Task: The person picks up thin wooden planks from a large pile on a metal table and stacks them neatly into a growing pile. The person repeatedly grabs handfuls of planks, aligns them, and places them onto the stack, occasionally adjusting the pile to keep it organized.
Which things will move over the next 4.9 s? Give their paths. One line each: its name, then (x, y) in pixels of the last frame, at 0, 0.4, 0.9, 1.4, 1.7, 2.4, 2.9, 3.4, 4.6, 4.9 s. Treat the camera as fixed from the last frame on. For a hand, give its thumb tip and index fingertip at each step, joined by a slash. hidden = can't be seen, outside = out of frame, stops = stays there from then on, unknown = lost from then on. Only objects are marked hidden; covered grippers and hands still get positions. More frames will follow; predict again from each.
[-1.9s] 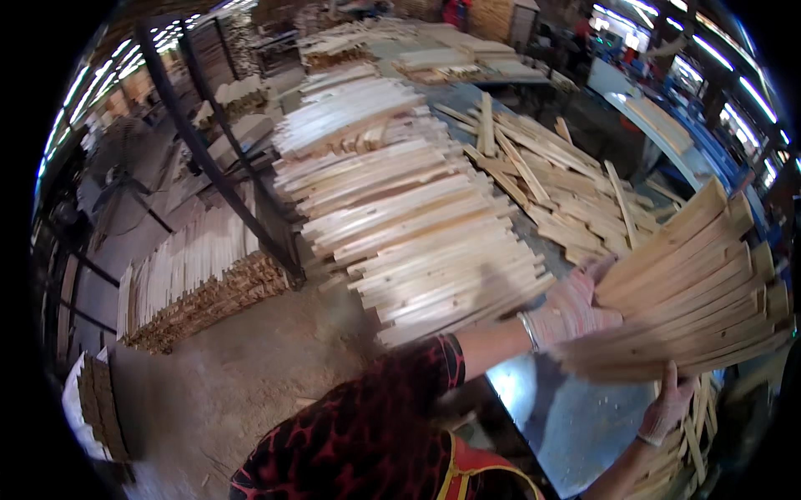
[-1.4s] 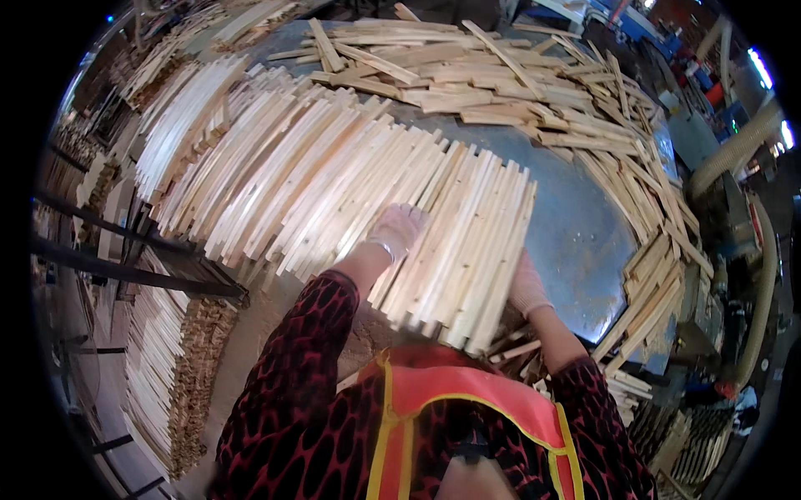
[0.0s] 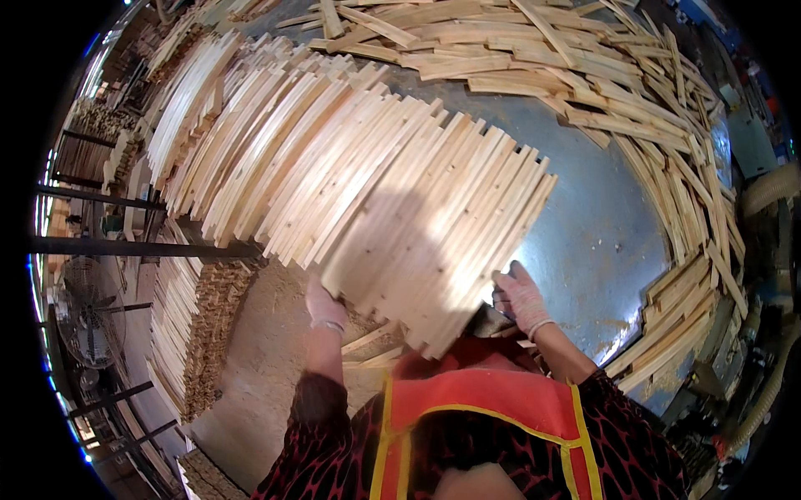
bundle of aligned wooden planks: (436, 231) (475, 240) (479, 220) (268, 104) (170, 94) (179, 94) stops
handful of wooden planks: hidden hidden hidden hidden hidden hidden hidden hidden (664, 332) (646, 310)
left hand: (313, 269)/(326, 265) (396, 274)/(384, 248) (422, 273)/(404, 226) (248, 181)/(228, 156) (147, 128)/(154, 123) (209, 193)/(190, 173) (335, 183)/(339, 135) (411, 185)/(431, 157) (625, 332)/(632, 321) (597, 302)/(606, 284)
right hand: (495, 275)/(503, 267) (529, 262)/(541, 252) (528, 263)/(533, 244) (329, 93)/(337, 70) (196, 54)/(201, 49) unknown

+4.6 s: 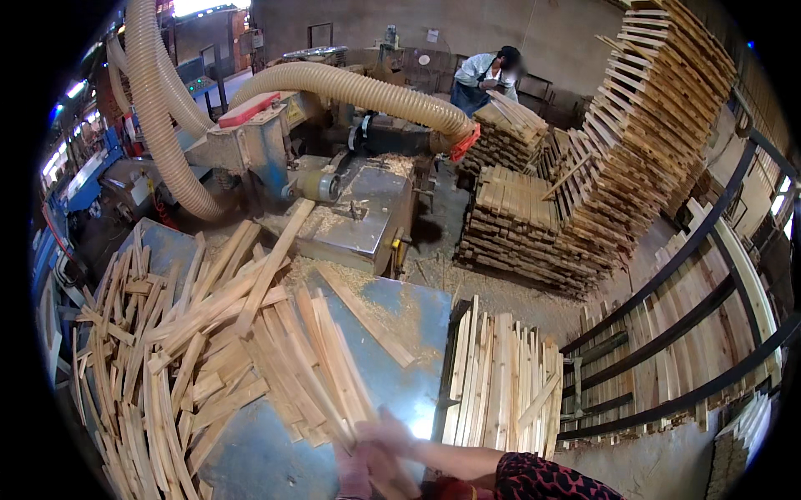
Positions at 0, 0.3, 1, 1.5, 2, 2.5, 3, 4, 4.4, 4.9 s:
handful of wooden planks: (348, 387) (332, 437) outside outside outside outside outside outside outside hidden
narrow wooden plank: hidden hidden hidden hidden (259, 466) (259, 466) (259, 466) (259, 466) (259, 466) outside
left hand: (366, 442)/(353, 429) (350, 499)/(329, 477) outside unknown
right hand: (360, 425)/(371, 415) (347, 492)/(343, 485) outside outside outside outside outside outside outside outside

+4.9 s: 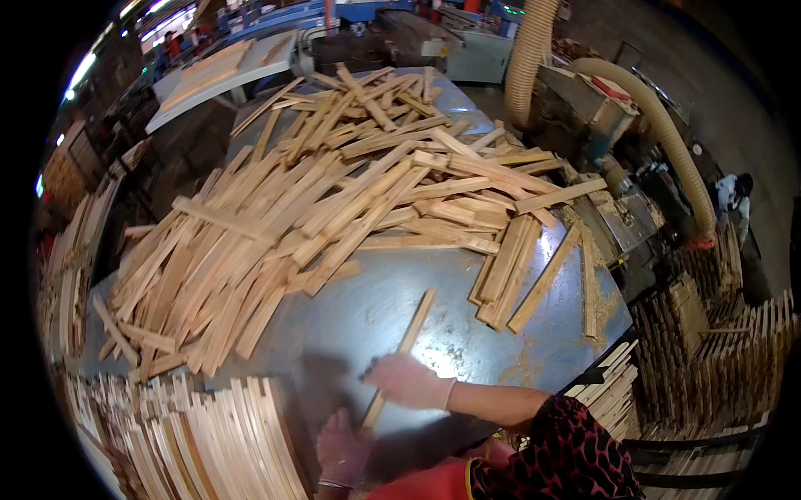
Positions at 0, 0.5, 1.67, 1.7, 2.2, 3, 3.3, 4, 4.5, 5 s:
narrow wooden plank: (400, 356) (372, 393) (303, 443) (303, 443) hidden hidden hidden hidden hidden hidden
pair of wooden planks: (507, 272) (503, 272) (479, 320) (477, 318) (351, 329) (324, 427) (310, 435) (310, 435) (310, 435) hidden
small bunch of wooden planks: hidden hidden hidden hidden (348, 214) (348, 214) (352, 196) (461, 302) (491, 293) (495, 309)
thin wooden plank: hidden hidden hidden hidden hidden hidden hidden (443, 287) (466, 276) (321, 396)
left hand: (367, 437)/(333, 410) (371, 434)/(359, 424) (323, 465)/(296, 448) (322, 465)/(293, 447) (381, 444)/(345, 419) (328, 447)/(302, 436) (324, 452)/(303, 438) (323, 448)/(299, 433) (334, 461)/(305, 439) (359, 440)/(336, 424)
right hand: (390, 371)/(382, 366) (485, 278)/(511, 271) (468, 327)/(458, 312) (473, 322)/(464, 306) (354, 365)/(358, 339) (320, 401)/(319, 393) (319, 210)/(322, 196) (435, 348)/(439, 322) (494, 334)/(501, 320) (420, 396)/(410, 371)

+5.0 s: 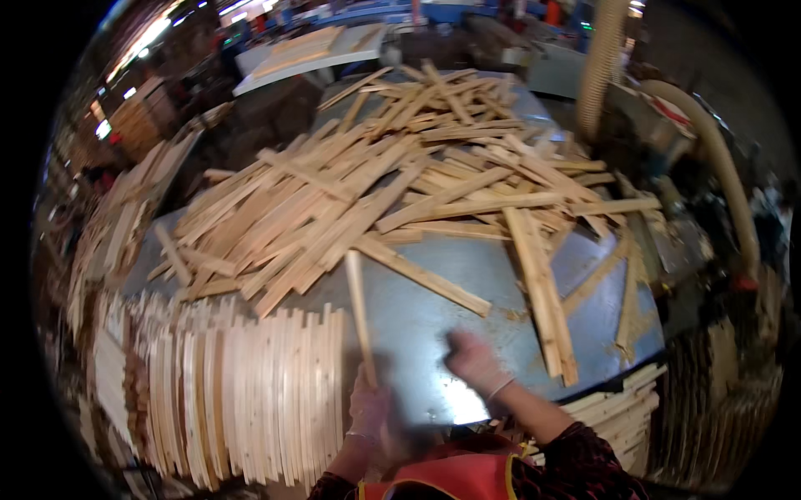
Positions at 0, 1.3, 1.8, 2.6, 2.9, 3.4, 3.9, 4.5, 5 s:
flat wooden plank: (423, 276) (423, 276) (415, 267) (479, 324) (428, 325) (360, 376) hidden hidden hidden
flat wooden plank: hidden hidden hidden (337, 355) (339, 386) (339, 386) hidden hidden hidden
pair of wooden planks: hidden hidden hidden hidden (460, 210) (460, 210) (465, 205) (523, 291) (426, 373)
left hand: (385, 387)/(368, 368) (214, 419)/(200, 410) (265, 423)/(242, 405) (341, 378)/(352, 359) (381, 463)/(378, 440) (377, 431)/(356, 410) (365, 412)/(356, 403) (368, 416)/(355, 398) (424, 415)/(397, 387)
right hand: (453, 359)/(451, 334) (355, 424)/(341, 403) (434, 289)/(440, 266) (493, 334)/(509, 301) (459, 359)/(467, 338) (380, 391)/(377, 382) (418, 220)/(431, 209) (521, 340)/(546, 311) (424, 410)/(441, 384)

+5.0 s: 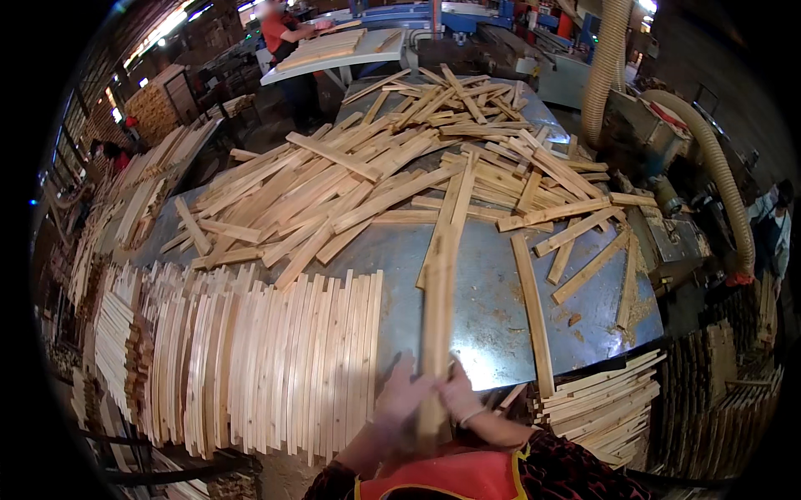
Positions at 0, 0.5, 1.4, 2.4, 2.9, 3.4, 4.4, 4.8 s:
pair of wooden planks: (436, 337) (377, 347) (376, 355) hidden hidden hidden hidden hidden
flat wooden plank: (441, 225) (442, 224) (456, 347) (464, 331) (393, 333) hidden hidden hidden
flat wooden plank: (462, 206) (463, 202) (489, 329) (500, 176) hidden hidden hidden hidden
flat wooden plank: hidden hidden (401, 267) (401, 267) (390, 271) (434, 365) hidden hidden
bundle of aligned wooden planks: hidden hidden hidden hidden (359, 364) (359, 364) (391, 344) (391, 258)
left hand: (433, 381)/(405, 357) (392, 393)/(378, 372) (451, 391)/(456, 375) (446, 382)/(436, 361) (401, 401)/(391, 380) (341, 439)/(312, 427) (375, 361)/(357, 363) (383, 296)/(340, 285)
right hand: (432, 379)/(448, 356) (441, 246)/(455, 225) (481, 367)/(482, 355) (569, 409)/(572, 416) (449, 301)/(447, 276) (442, 410)/(451, 380) (421, 339)/(421, 324) (428, 267)/(435, 242)

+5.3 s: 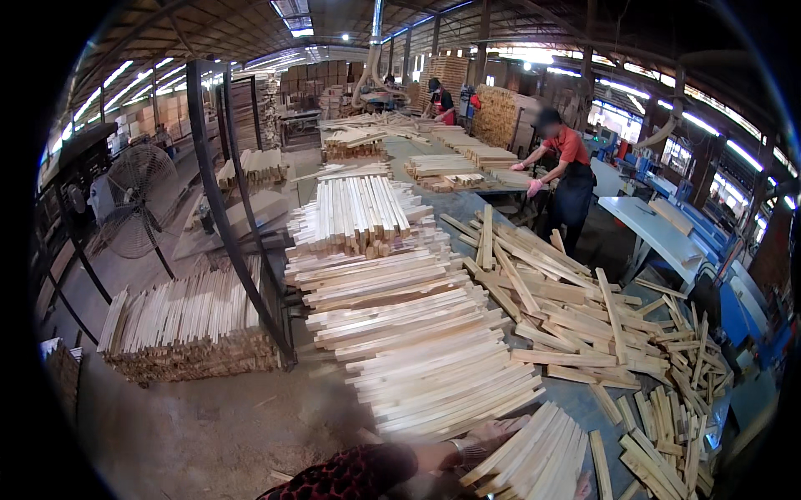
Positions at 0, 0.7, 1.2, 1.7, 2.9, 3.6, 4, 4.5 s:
bundle of aligned wooden planks: (536, 462) (506, 451) (509, 445) (503, 441) (479, 432) (498, 451) (502, 441) (424, 282)
left hand: (513, 447)/(521, 424) (395, 423)/(404, 407) (457, 492)/(464, 480) (546, 439)/(541, 423) (359, 373)/(345, 352) (430, 442)/(418, 425) (458, 453)/(454, 421) (364, 280)/(366, 258)
right hand: (573, 465)/(592, 450) (517, 484)/(529, 469) (576, 425)/(586, 414) (572, 456)/(579, 442) (492, 482)/(522, 476) (537, 483)/(547, 477) (533, 481)/(538, 472) (474, 329)/(480, 324)

